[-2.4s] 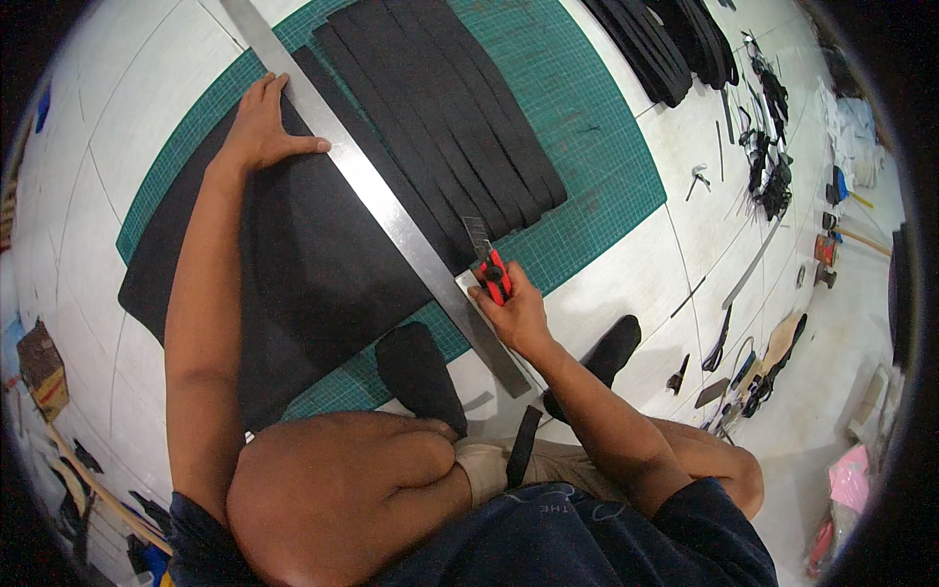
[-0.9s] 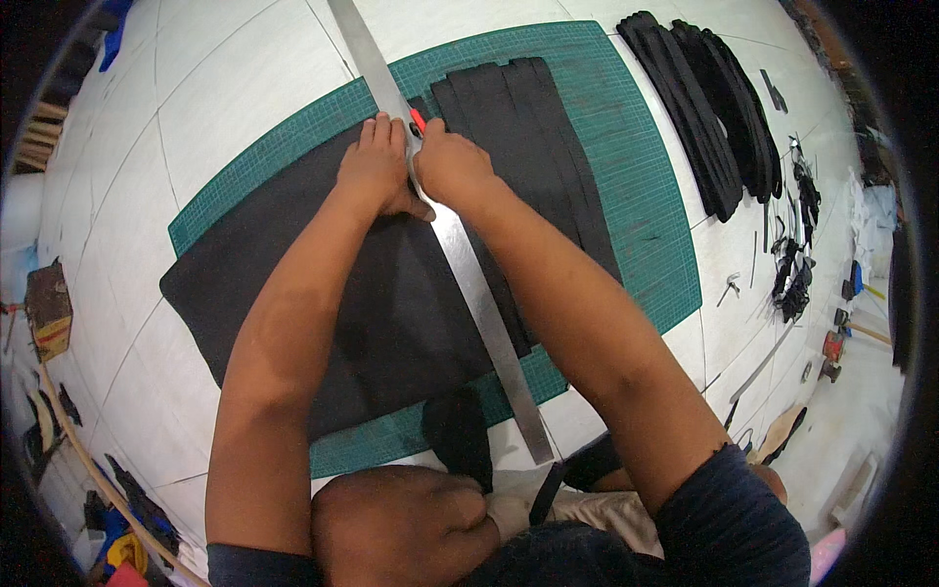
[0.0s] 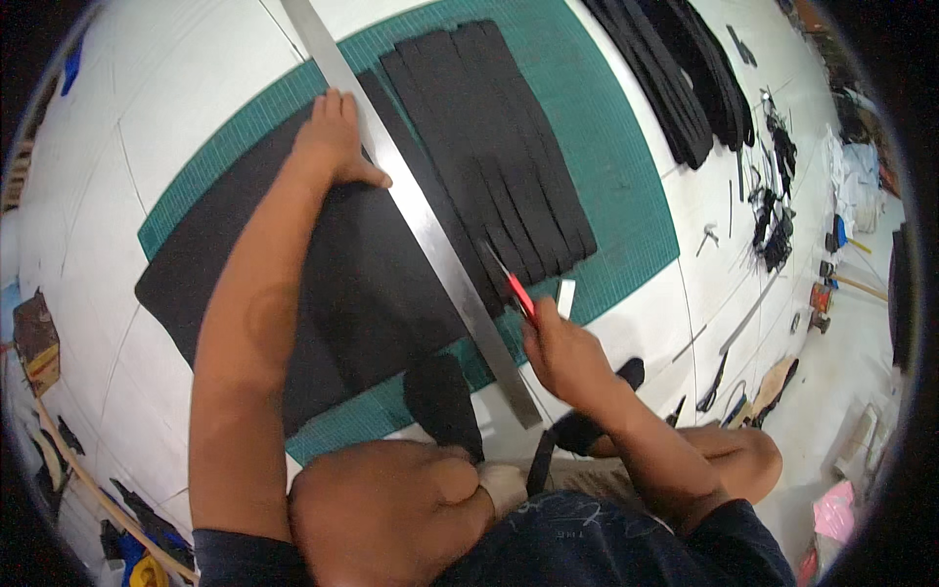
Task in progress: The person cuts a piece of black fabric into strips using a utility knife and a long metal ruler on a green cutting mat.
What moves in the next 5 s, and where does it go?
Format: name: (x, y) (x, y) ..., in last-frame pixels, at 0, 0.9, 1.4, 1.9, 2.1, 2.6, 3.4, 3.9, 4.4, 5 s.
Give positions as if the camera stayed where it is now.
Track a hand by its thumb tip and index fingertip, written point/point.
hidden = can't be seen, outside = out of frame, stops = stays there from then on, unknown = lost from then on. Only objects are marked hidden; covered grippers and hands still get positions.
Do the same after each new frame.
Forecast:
red utility knife: (518, 291) (395, 131) (530, 361) (587, 386) (641, 395) (639, 359) (525, 366) (559, 405) (589, 407) (522, 346)
long metal ruler: (412, 205) (405, 190) (425, 213) (453, 198) (453, 198) (453, 198) (453, 198) (453, 198) (453, 198) (399, 188)
left hand: (378, 186)/(343, 95) (383, 187)/(351, 93) (374, 175)/(340, 91) (365, 76)/(354, 66) (363, 70)/(348, 55) (332, 311)/(324, 290) (300, 450)/(270, 436) (362, 312)/(336, 280) (325, 237)/(313, 197) (351, 158)/(328, 109)
right hand: (523, 330)/(537, 319) (408, 166)/(418, 148) (540, 394)/(550, 382) (585, 414)/(596, 403) (635, 423)/(642, 409) (640, 411)/(638, 369) (547, 425)/(544, 378) (565, 472)/(556, 423) (571, 474)/(571, 432) (509, 379)/(533, 364)

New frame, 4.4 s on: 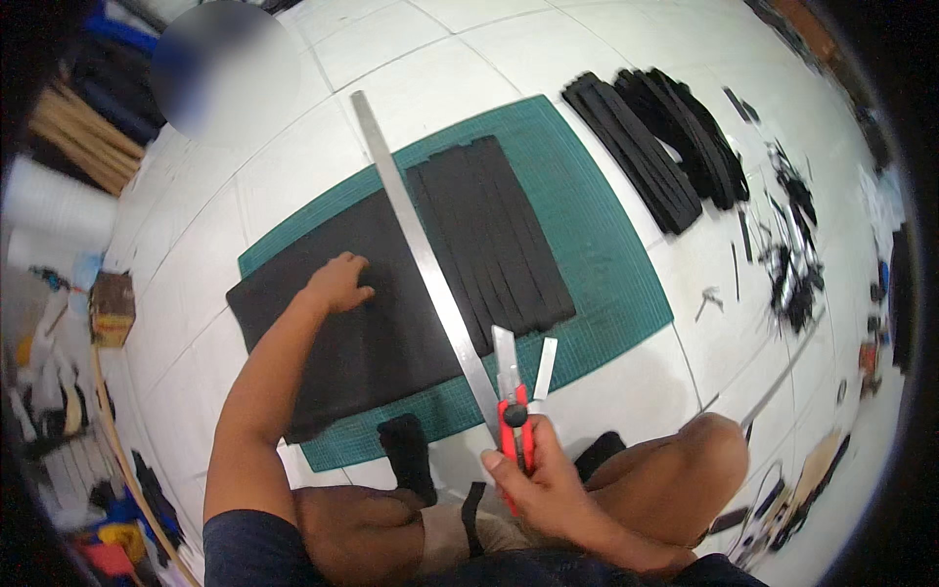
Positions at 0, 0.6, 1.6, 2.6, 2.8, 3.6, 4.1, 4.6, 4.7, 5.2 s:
red utility knife: (514, 408) (505, 392) (569, 357) (430, 179) (417, 179) (446, 185) (517, 382) (501, 375) (505, 372) (524, 376)
long metal ruler: (427, 264) (414, 267) (430, 272) (424, 263) (422, 261) (433, 282) (432, 291) (432, 300) (435, 301) (428, 288)
small white template strip: (546, 368) (546, 368) (547, 370) (406, 210) (404, 211) (416, 220) (485, 389) (476, 382) (478, 382) (500, 393)
left hand: (369, 293)/(365, 265) (396, 243)/(383, 207) (402, 264)/(386, 205) unknown
right hand: (487, 458)/(504, 435) (490, 418)/(515, 410) (550, 368)/(569, 370) (415, 212)/(436, 195) (412, 209)/(430, 192) (426, 217)/(447, 210) (491, 391)/(512, 388) (482, 382)/(502, 381) (483, 381)/(503, 379) (511, 385)/(529, 382)

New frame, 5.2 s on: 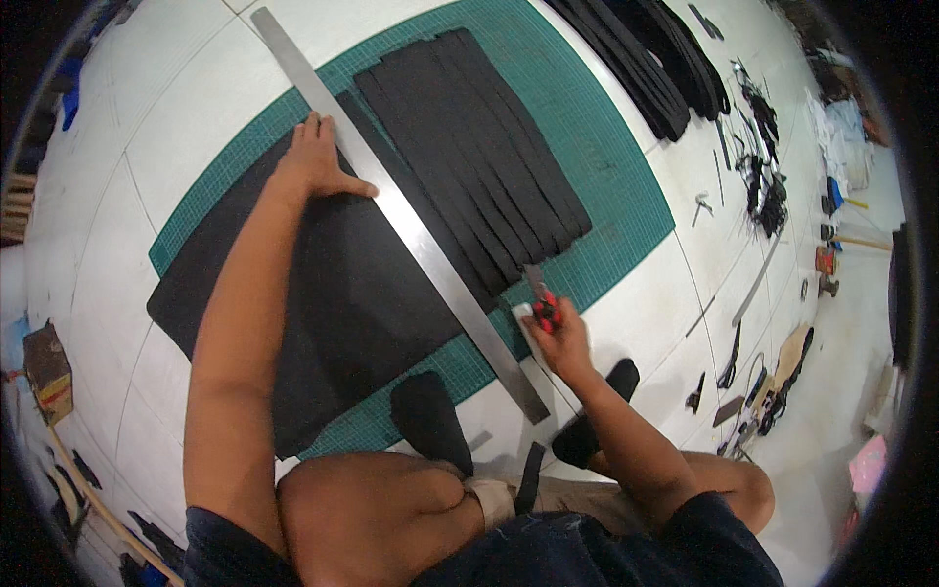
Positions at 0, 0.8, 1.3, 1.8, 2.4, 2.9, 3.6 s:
red utility knife: (543, 304) (356, 113) (469, 267) (468, 218) (352, 101) (521, 348) (542, 364)
left hand: (369, 194)/(330, 113) (374, 201)/(332, 115) (370, 196)/(331, 110) (372, 197)/(331, 111) (375, 199)/(336, 113) (371, 195)/(332, 110) (358, 100)/(347, 85)
right hand: (531, 318)/(549, 310) (369, 139)/(377, 126) (484, 297)/(487, 281) (478, 255)/(492, 242) (359, 127)/(373, 115) (536, 375)/(542, 362) (537, 388)/(545, 378)

